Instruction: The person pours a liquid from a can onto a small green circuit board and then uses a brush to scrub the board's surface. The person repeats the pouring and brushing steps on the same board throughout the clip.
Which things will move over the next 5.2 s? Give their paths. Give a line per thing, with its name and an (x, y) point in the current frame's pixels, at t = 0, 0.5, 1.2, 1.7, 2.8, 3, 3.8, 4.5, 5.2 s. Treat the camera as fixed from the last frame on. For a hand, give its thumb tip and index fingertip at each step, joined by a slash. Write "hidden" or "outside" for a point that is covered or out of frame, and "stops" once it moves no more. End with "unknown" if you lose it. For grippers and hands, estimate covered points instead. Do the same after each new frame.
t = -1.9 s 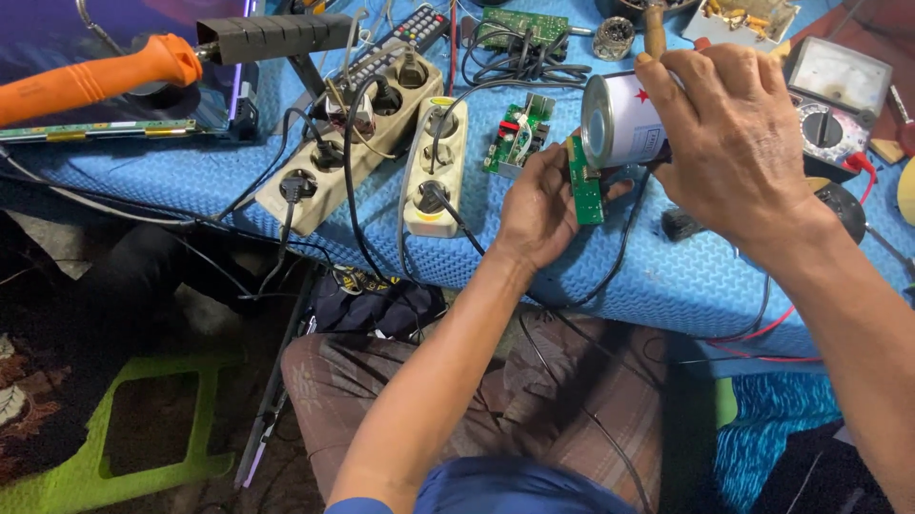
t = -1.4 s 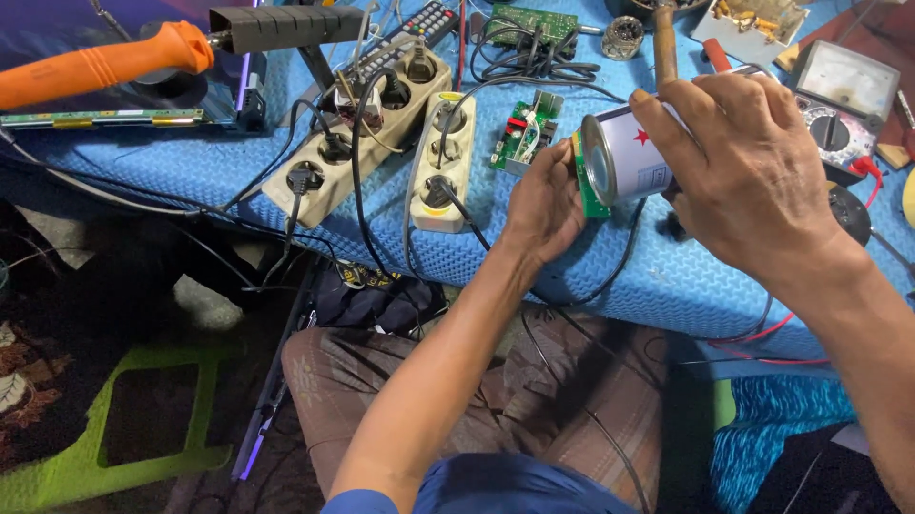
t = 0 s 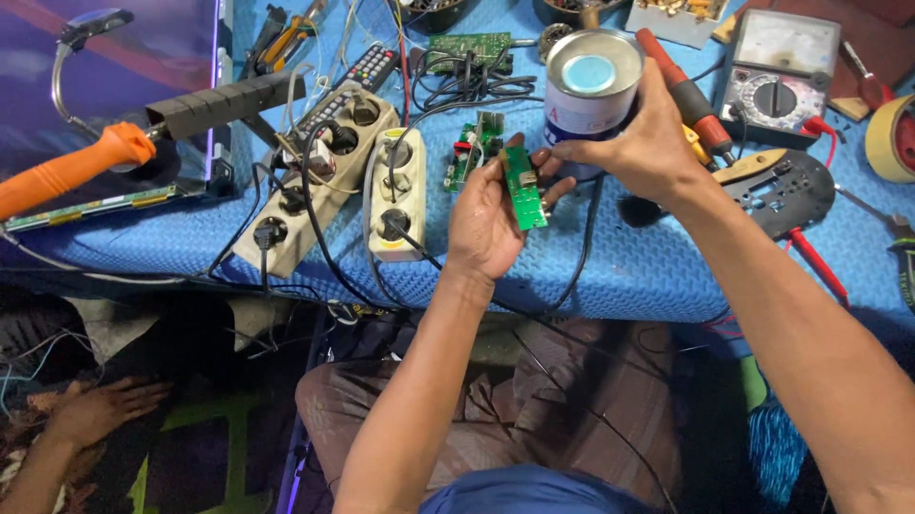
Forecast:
small green circuit board: (522, 187) (515, 201) (518, 195) (512, 192) (523, 186) (516, 187) (518, 185) (507, 179) (514, 213)
wooden-handled paintbrush: (719, 177) (719, 177) (703, 189) (642, 224) (607, 166) (591, 153) (580, 185) (600, 190) (589, 197)
left hand: (496, 156)/(522, 138) (489, 168)/(516, 146) (498, 166)/(515, 140) (495, 162)/(509, 135) (509, 148)/(511, 128) (507, 148)/(508, 127) (506, 153)/(514, 131) (493, 148)/(508, 121) (501, 172)/(517, 154)
right hand: (554, 143)/(601, 55) (548, 148)/(600, 54) (718, 198)/(714, 181) (663, 235)/(622, 212) (561, 156)/(564, 171) (558, 152)/(568, 157) (544, 165)/(549, 167) (571, 177)/(565, 174) (561, 177)/(556, 172)

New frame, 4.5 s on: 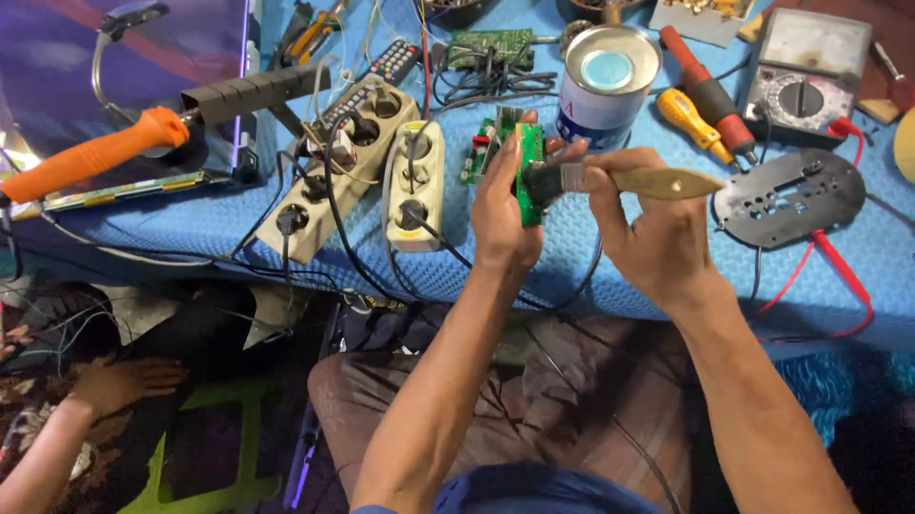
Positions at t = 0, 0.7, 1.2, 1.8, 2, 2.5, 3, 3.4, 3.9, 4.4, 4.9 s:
small green circuit board: (529, 176) (534, 208) (538, 206) (532, 194) (524, 196) (528, 186) (522, 183) (527, 186) (517, 174) stops
wooden-handled paintbrush: (625, 181) (612, 189) (627, 186) (652, 181) (617, 192) (648, 165) (633, 198) (658, 180) (616, 204) (613, 231) (624, 229)
left hand: (516, 144)/(532, 119) (524, 168)/(540, 151) (524, 165)/(543, 151) (516, 158)/(530, 136) (510, 159)/(522, 141) (512, 151)/(512, 132) (509, 153)/(521, 134) (512, 153)/(526, 130) (499, 151)/(511, 129) (499, 150)/(514, 130) (492, 152)/(504, 128)
right hand: (594, 172)/(589, 169) (584, 172)/(580, 167) (592, 170)/(591, 172) (612, 171)/(604, 171) (597, 176)/(588, 184) (610, 162)/(595, 168) (603, 188)/(594, 195) (608, 175)/(601, 180) (581, 188)/(576, 197) (581, 215)/(578, 215) (597, 214)/(593, 209)

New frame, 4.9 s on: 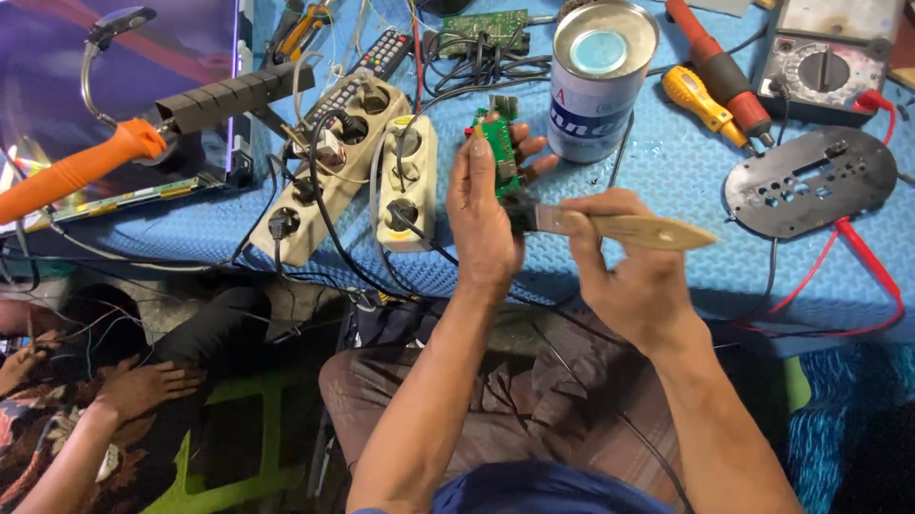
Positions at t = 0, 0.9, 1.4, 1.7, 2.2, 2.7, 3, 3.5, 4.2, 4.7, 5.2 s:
small green circuit board: (500, 161) (500, 188) (493, 181) (492, 179) (507, 185) (498, 182) (504, 188) (495, 179) (517, 212) (522, 228) (525, 223)
wooden-handled paintbrush: (610, 226) (624, 238) (608, 227) (692, 236) (635, 197) (697, 227) (658, 252) (617, 243) (661, 202) (623, 215) (641, 210)
left hand: (475, 145)/(489, 118) (485, 152)/(519, 143) (477, 146)/(510, 132) (471, 149)/(507, 141) (489, 153)/(515, 150) (480, 158)/(484, 128) (492, 161)/(493, 125) (472, 164)/(481, 128) (507, 186)/(523, 152) (503, 192)/(535, 179) (506, 193)/(534, 175)
right hand: (585, 208)/(581, 202) (590, 233)/(581, 226) (583, 222)/(575, 214) (641, 212)/(635, 201) (593, 185)/(591, 187) (663, 206)/(656, 200) (616, 225)/(617, 204) (586, 226)/(584, 204) (591, 182)/(595, 164) (570, 199)/(565, 191) (580, 191)/(572, 185)

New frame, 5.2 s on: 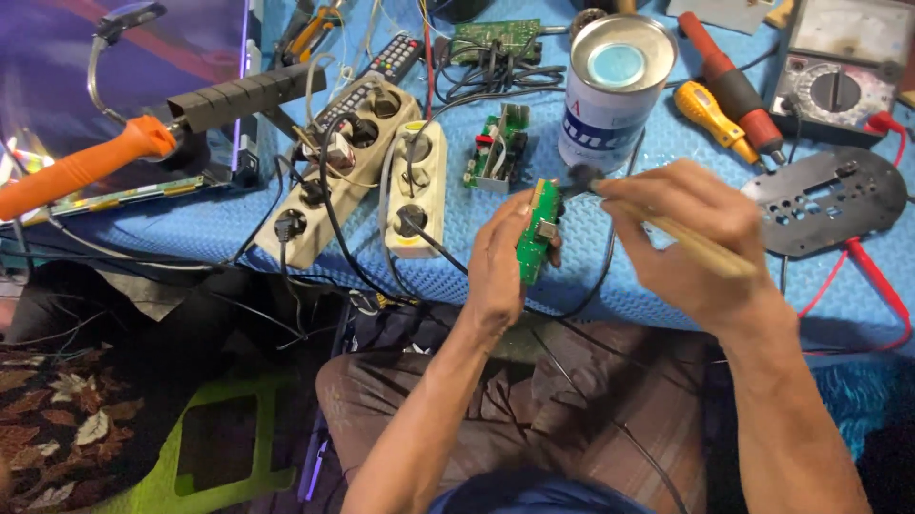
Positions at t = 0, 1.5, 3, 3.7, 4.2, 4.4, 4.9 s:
small green circuit board: (538, 231) (538, 203) (546, 208) (533, 201) stops
wooden-handled paintbrush: (662, 224) (696, 220) (708, 205) (594, 275) (591, 289) (610, 282) (597, 271)
left hand: (520, 201)/(547, 183) (517, 184)/(536, 155) (530, 193)/(547, 158) (515, 188)/(526, 152) stops
right hand: (599, 203)/(592, 197) (642, 201)/(645, 188) (658, 180)/(669, 165) (568, 245)/(560, 237) (563, 244)/(559, 238) (569, 240)/(566, 230) (569, 231)/(566, 221)

